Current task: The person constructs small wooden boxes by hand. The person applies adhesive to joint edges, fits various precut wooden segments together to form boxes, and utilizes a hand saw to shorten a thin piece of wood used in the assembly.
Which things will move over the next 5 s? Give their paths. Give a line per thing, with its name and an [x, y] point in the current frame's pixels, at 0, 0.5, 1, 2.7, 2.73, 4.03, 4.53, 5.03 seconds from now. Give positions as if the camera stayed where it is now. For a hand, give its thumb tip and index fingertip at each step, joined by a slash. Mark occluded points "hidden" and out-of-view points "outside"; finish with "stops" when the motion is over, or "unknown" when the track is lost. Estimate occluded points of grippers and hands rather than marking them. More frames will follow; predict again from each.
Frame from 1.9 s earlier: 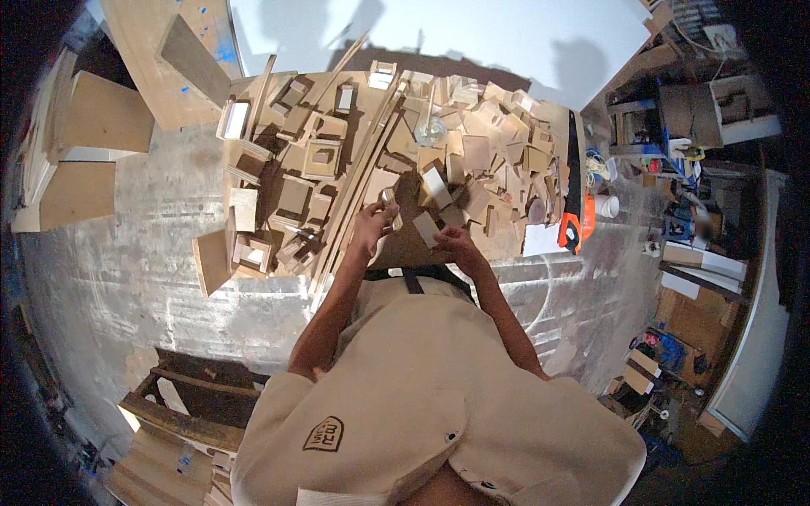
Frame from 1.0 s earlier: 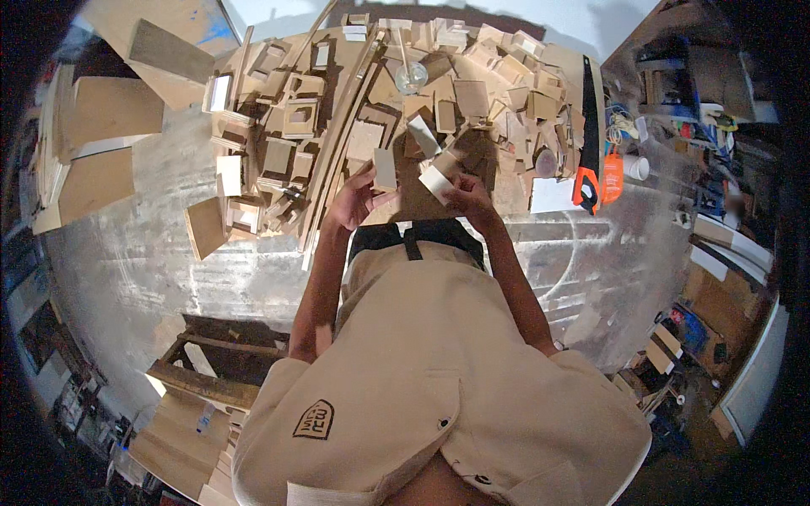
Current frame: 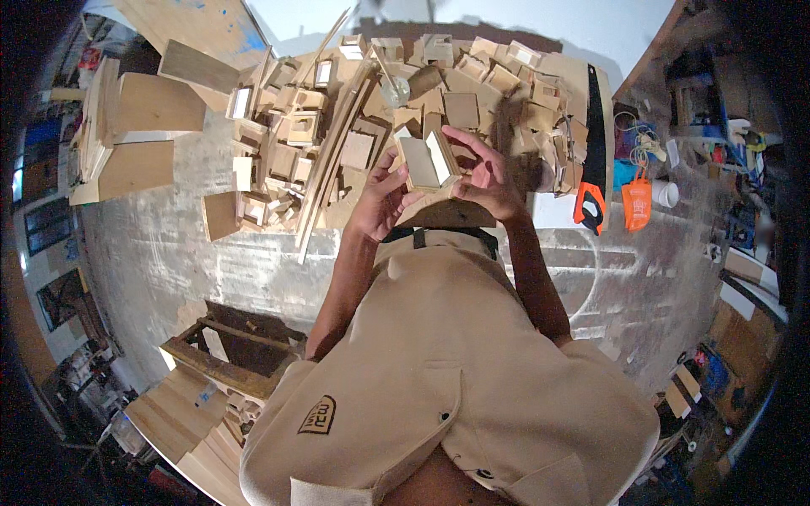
small rectangular plywood piece: [419, 163] [409, 155] [380, 174] [369, 173] [366, 170] [413, 226] [483, 243] [503, 225]
partly assembled wooden box: [440, 156] [445, 145] [459, 155] [443, 164] stops
left hand: [407, 164]/[410, 148] [394, 156]/[403, 142] [386, 183]/[365, 163] [379, 173]/[373, 172] [366, 169]/[362, 168] [423, 238]/[423, 222] [490, 251]/[488, 229] [508, 242]/[503, 217]
right hand: [458, 192]/[445, 131] [452, 166]/[448, 111] [452, 161]/[443, 143] [455, 170]/[445, 165] [459, 167]/[449, 163] [423, 224]/[427, 211] [563, 228]/[575, 215] [575, 230]/[587, 216]

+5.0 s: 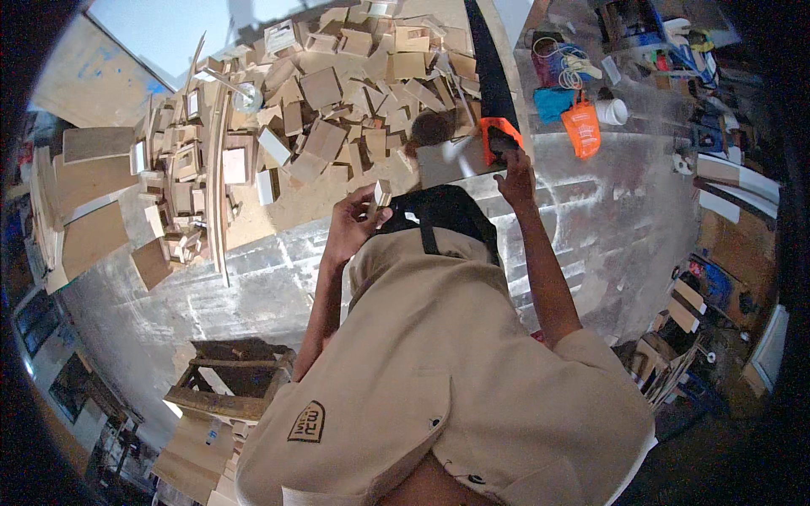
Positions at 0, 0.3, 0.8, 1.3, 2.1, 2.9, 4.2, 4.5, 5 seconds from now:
small rectangular plywood piece: [381, 196] [392, 191] [492, 116] [509, 74] [505, 72] [502, 71] [508, 75] [511, 75] [529, 79]
hand saw with orange handle: [494, 91] [491, 91] [548, 105] [593, 98] [576, 76] [572, 76] [563, 72] [595, 79] [583, 76]
left hand: [390, 213]/[381, 187] [400, 209]/[390, 185] [498, 128]/[494, 106] [503, 74]/[508, 66] [502, 81]/[506, 72] [498, 79]/[499, 70] [506, 83]/[505, 73] [513, 73]/[505, 70] [531, 75]/[524, 76]
right hand: [496, 174]/[505, 156] [493, 166]/[497, 147] [547, 138]/[550, 137] [586, 125]/[589, 135] [575, 109]/[574, 121] [572, 93]/[567, 107] [567, 85]/[563, 102] [594, 101]/[591, 114] [583, 109]/[581, 120]

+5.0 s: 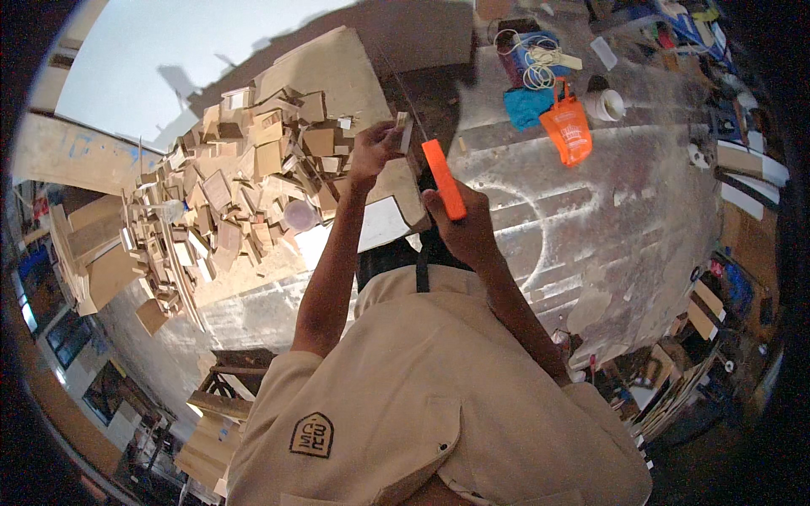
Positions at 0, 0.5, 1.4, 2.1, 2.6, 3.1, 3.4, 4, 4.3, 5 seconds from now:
hand saw with orange handle: [424, 137] [462, 137] [429, 148] [429, 128] [411, 138] [405, 142] [403, 140] [401, 145] [396, 143] [370, 122]
left hand: [399, 129]/[402, 125] [398, 135]/[388, 113] stops
right hand: [427, 188]/[439, 195] [459, 174]/[462, 184] [445, 179]/[451, 202] [439, 144]/[447, 169] [422, 174]/[430, 191] [411, 182]/[422, 195] [410, 184]/[421, 196] [409, 190]/[419, 204] [402, 187]/[416, 202] [371, 138]/[387, 162]

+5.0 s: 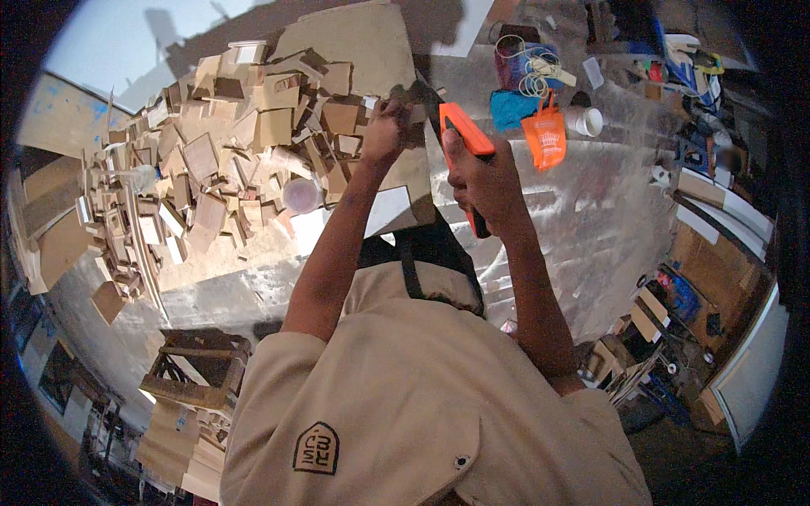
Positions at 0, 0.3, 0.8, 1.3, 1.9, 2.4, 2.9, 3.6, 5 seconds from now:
hand saw with orange handle: [444, 120] [443, 119] [449, 131] [453, 127] [450, 114] [448, 141] [465, 127] [456, 132] [451, 107]
left hand: [409, 129]/[411, 105] [410, 133]/[413, 105] [419, 125]/[412, 91] [404, 83]/[395, 61] [405, 85]/[395, 65] [406, 87]/[396, 67] stops
right hand: [446, 138]/[451, 165] [445, 135]/[451, 163] [451, 165]/[459, 188] [454, 167]/[459, 187] [456, 145]/[463, 172] [454, 157]/[458, 182] [475, 162]/[475, 187] [461, 175]/[463, 197] [453, 129]/[463, 163]

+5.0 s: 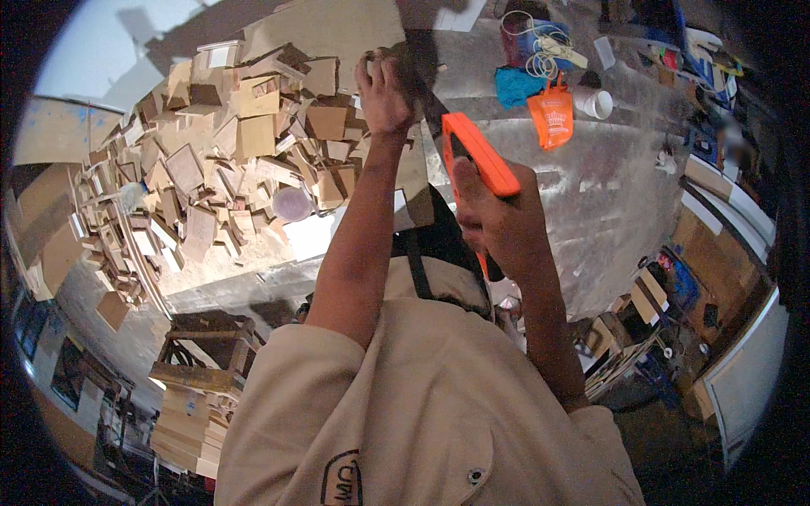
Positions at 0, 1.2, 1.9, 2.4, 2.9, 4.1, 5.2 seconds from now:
hand saw with orange handle: [449, 132] [451, 113] [439, 118] [462, 125] [444, 126] [542, 167] [515, 201]
left hand: [401, 78]/[391, 59] [399, 81]/[389, 62] [399, 77]/[389, 59] [396, 80]/[390, 62] [398, 79]/[391, 61] [392, 74]/[382, 56] [400, 98]/[390, 77]
right hand: [450, 163]/[461, 196] [453, 168]/[463, 193] [445, 156]/[458, 184] [481, 151]/[487, 192] [442, 160]/[450, 189] [518, 187]/[517, 209] [490, 248]/[499, 249]

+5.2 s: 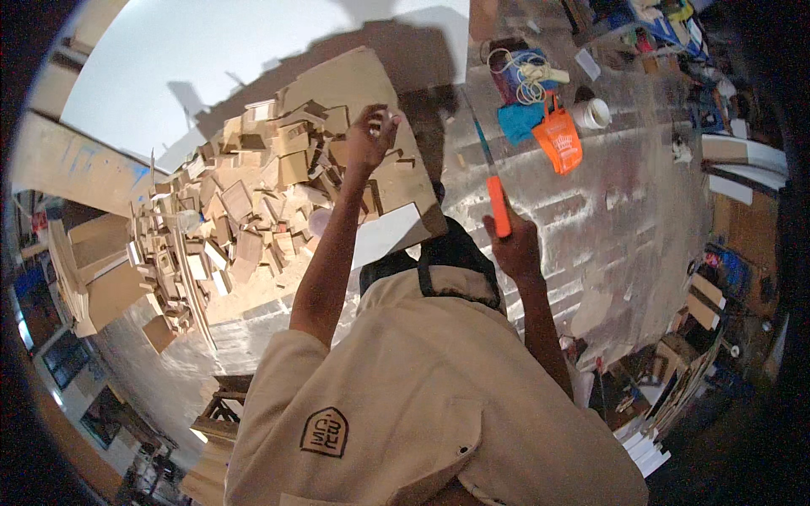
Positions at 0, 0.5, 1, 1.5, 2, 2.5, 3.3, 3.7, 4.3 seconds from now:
small rectangular plywood piece: [378, 124] [301, 242] [276, 300] [302, 307] [322, 303] [260, 321] [214, 327] [206, 329] [199, 336]
hand saw with orange handle: [490, 168] [385, 148] [380, 147] [369, 159] stops
left hand: [394, 123]/[385, 111] [278, 233]/[291, 220] [251, 293]/[276, 275] [286, 304]/[294, 282] [302, 295]/[318, 290] [251, 311]/[258, 304] [199, 323]/[214, 313] [193, 325]/[205, 317] [187, 335]/[193, 318]
right hand: [484, 218]/[496, 222] [400, 208]/[406, 196] [402, 221]/[397, 203] [313, 280]/[308, 271] [324, 272]/[324, 272] [274, 270]/[282, 284] [246, 249]/[240, 228] [248, 250]/[242, 231] [240, 232]/[221, 210]

